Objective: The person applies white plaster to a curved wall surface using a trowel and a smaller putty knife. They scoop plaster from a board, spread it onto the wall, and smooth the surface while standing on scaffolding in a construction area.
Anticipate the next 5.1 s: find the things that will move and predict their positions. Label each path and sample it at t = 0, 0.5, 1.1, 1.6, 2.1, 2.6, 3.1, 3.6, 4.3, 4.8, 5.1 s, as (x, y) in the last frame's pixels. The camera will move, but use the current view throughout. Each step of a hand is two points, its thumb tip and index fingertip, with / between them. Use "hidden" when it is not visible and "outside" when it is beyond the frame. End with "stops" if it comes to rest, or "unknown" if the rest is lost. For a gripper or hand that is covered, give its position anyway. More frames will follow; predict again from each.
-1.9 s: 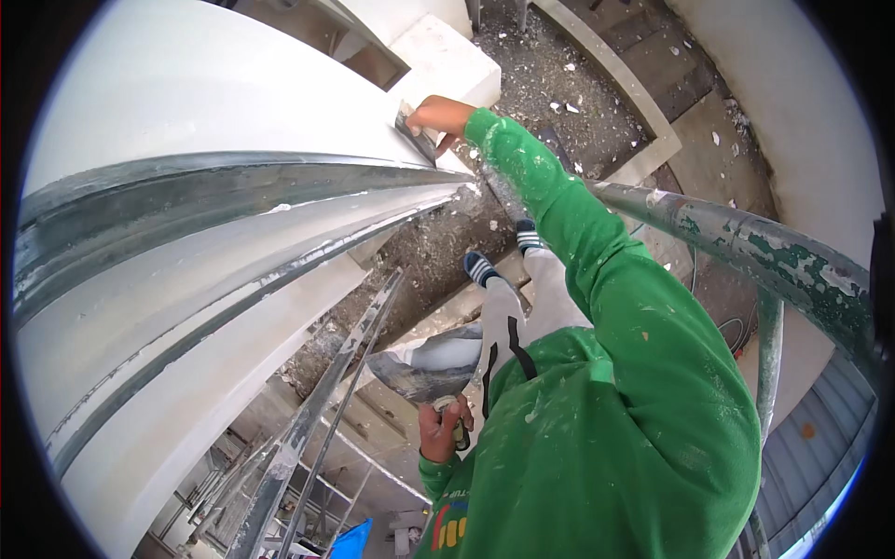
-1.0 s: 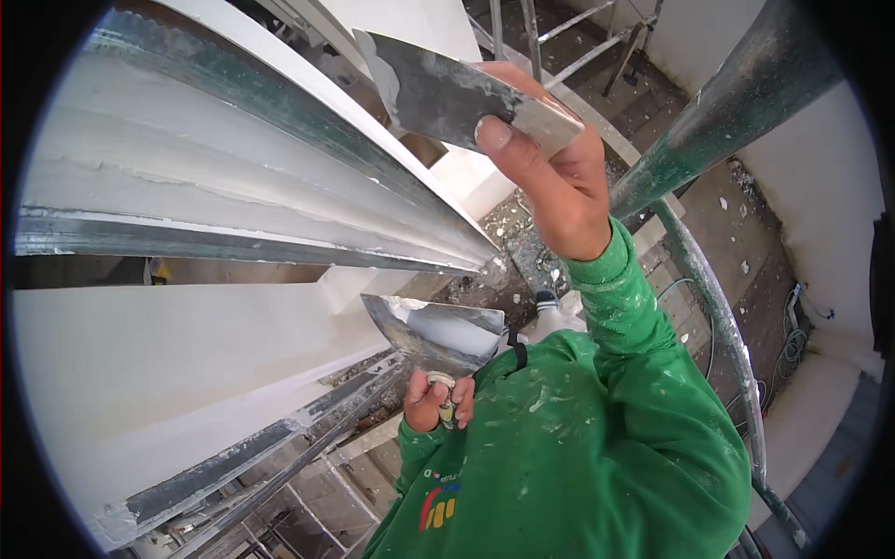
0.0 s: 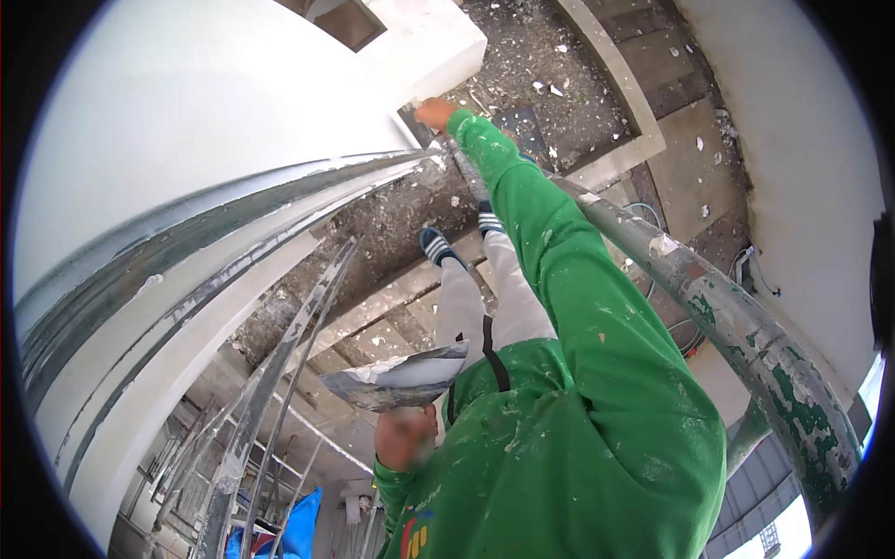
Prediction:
rectangular metal scraper: (417, 124) (367, 114) hidden outside (371, 523) (360, 542) (329, 465) (325, 389) (439, 441) outside (378, 544)
wide putty knife with handle: (399, 382) (408, 384) (391, 400) (399, 512) (269, 474) (416, 465) (416, 453) (382, 473) (371, 443) (354, 506) (238, 500)
left hand: (421, 417)/(414, 391) (430, 422)/(424, 395) (412, 444)/(418, 427) (367, 533)/(382, 520) (386, 515)/(344, 494) (421, 498)/(423, 481) (444, 493)/(446, 473) (406, 512)/(404, 480) (350, 441)/(342, 467) (358, 528)/(381, 526) (329, 535)/(338, 518)
right hand: (413, 119)/(419, 118) (351, 100)/(358, 107) unknown

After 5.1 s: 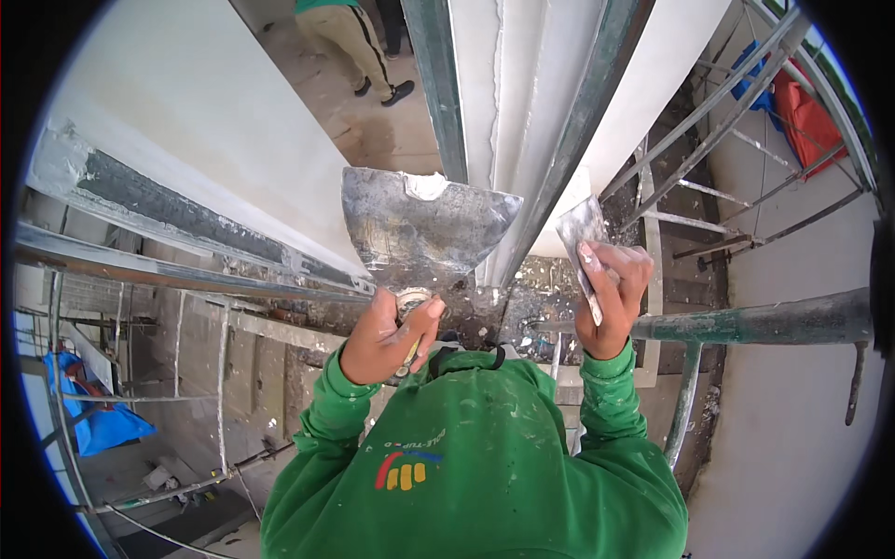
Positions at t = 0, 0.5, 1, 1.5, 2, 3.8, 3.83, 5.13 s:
rectangular metal scraper: (583, 247) (560, 287) (554, 255) (661, 195) (614, 125) (548, 206) (550, 211) (544, 206)
wide putty knife with handle: (422, 228) (497, 332) (465, 246) (422, 341) (371, 379) (361, 384) (363, 381) (384, 370)
left hand: (436, 307)/(429, 318) (464, 359)/(443, 369) (456, 290)/(463, 251) (407, 363)/(420, 338) (372, 403)/(368, 389) (359, 409)/(357, 400) (361, 407)/(358, 399) (384, 395)/(382, 389)
right hand: (584, 282)/(577, 248) (560, 254)/(578, 238) (577, 250)/(564, 239) (663, 209)/(661, 192) (609, 145)/(619, 120) (556, 225)/(552, 209) (558, 227)/(556, 211) (548, 199)/(541, 206)

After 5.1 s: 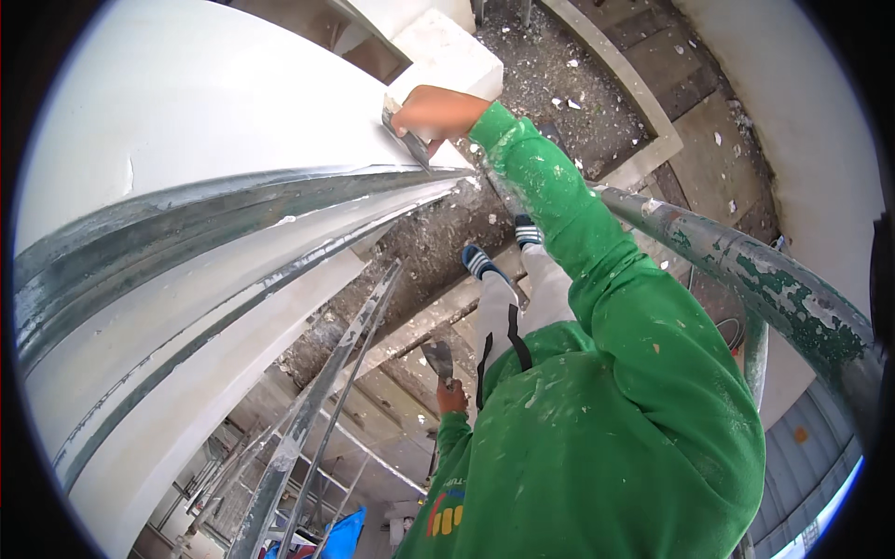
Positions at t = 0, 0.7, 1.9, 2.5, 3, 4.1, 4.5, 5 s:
rectangular metal scraper: (406, 136) (147, 139) (468, 144) (438, 149) (361, 112) (441, 474) (529, 178) (464, 148)
wide putty knife with handle: (439, 361) (439, 311) (426, 378) (411, 380) (396, 363) (322, 343) (438, 344) (430, 359)
left hand: (457, 381)/(452, 376) (453, 336)/(447, 334) (450, 411)/(444, 386) (437, 411)/(431, 389) (420, 405)/(412, 372) (386, 438)/(395, 404) (457, 378)/(451, 357) (454, 380)/(452, 371)
right hand: (398, 128)/(405, 133) (65, 128)/(125, 95) (467, 133)/(475, 135) (430, 142)/(433, 144) (338, 106)/(353, 110) (496, 441)/(453, 494) (541, 181)/(535, 181) (462, 142)/(468, 142)

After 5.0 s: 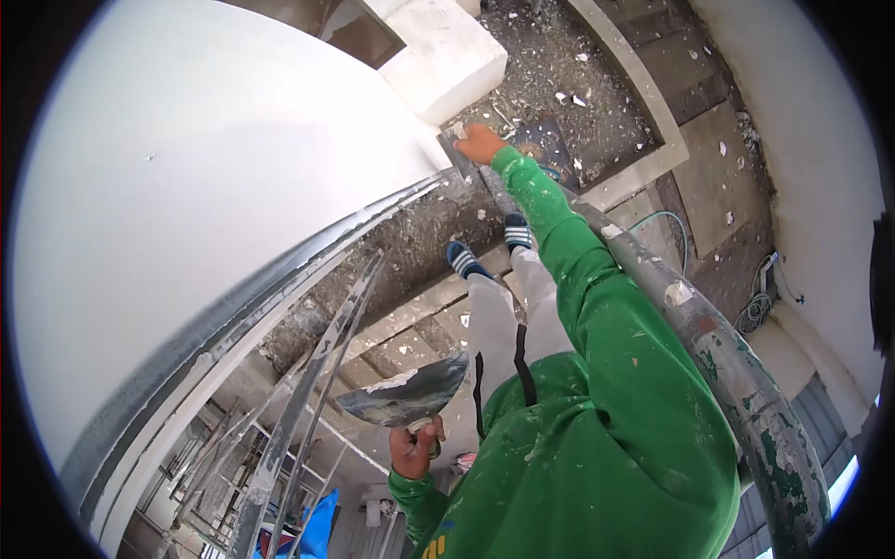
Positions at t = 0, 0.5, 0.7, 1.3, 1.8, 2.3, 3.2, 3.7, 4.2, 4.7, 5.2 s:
rectangular metal scraper: (456, 148) (428, 153) (398, 148) hidden hidden outside (375, 357) (363, 378) (358, 388) (240, 436) (161, 457)
wide putty knife with handle: (406, 398) (411, 397) (417, 397) (404, 399) (362, 500) (280, 505) (396, 510) (404, 492) (378, 502) (397, 534) (351, 513)
left hand: (430, 425)/(428, 410) (435, 429)/(431, 414) (438, 431)/(436, 415) (422, 440)/(419, 414) (389, 532)/(386, 503) (386, 537)/(375, 521) (430, 528)/(419, 516) (444, 511)/(442, 496) (404, 510)/(403, 503) (402, 531)/(401, 527) (356, 514)/(361, 509)
right hand: (454, 142)/(461, 141) (420, 148)/(425, 149) (389, 133)/(397, 138) unknown

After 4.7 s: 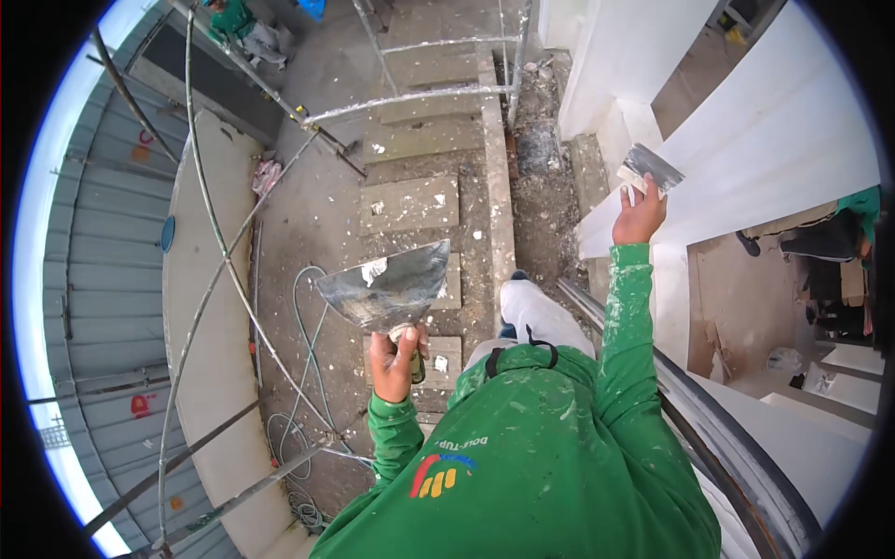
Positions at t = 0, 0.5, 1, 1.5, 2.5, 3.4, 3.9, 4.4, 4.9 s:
rectangular metal scraper: (649, 170) (751, 87) (722, 51) (704, 61) (718, 70) (742, 115) (768, 90) (787, 75) (798, 54)
wide putty knife with handle: (387, 291) (428, 187) (457, 97) (517, 61) outside (716, 16) outside (775, 20) (789, 28)
left hand: (413, 329)/(409, 315) (440, 217)/(438, 224) (469, 125)/(466, 118) (516, 81)/(515, 80) outside (714, 19)/(710, 23) (746, 7)/(744, 8) (774, 26)/(774, 26) (794, 35)/(793, 35)
right hand: (649, 181)/(655, 178) (740, 98)/(757, 107) (731, 65)/(738, 66) (722, 84)/(722, 76) (714, 74)/(720, 75) (748, 127)/(752, 126) (775, 98)/(777, 95) (791, 72)/(785, 69) (792, 41)/(788, 40)

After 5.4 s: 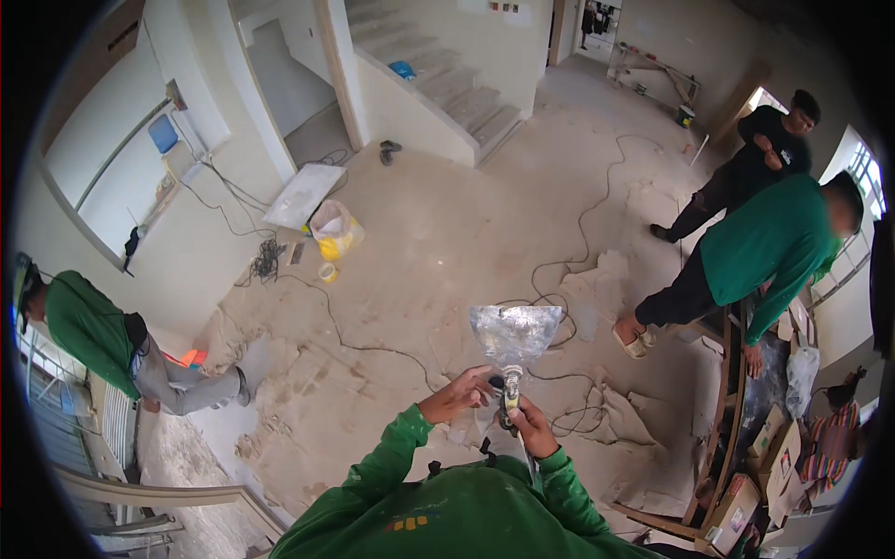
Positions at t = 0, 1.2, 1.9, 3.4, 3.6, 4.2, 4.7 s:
rectangular metal scraper: (526, 450) (524, 124) hidden hidden hidden hidden hidden
wide putty knife with handle: (515, 335) (523, 97) (522, 79) (603, 85) (617, 90) (634, 89) (652, 87)
blue hard hat: (401, 70) (401, 70) (401, 70) (531, 81) (564, 36) (593, 74) (624, 47)
left hand: (476, 394)/(486, 377) (438, 139)/(437, 139) (422, 109)/(419, 106) (509, 69)/(506, 73) (554, 38)/(550, 38) (587, 62)/(587, 66) (617, 36)/(615, 34)
right hand: (511, 411)/(500, 402) (519, 111)/(515, 115) (514, 85)/(514, 92) (586, 89)/(587, 93) (600, 93)/(601, 97) (619, 89)/(619, 93) (643, 90)/(642, 93)

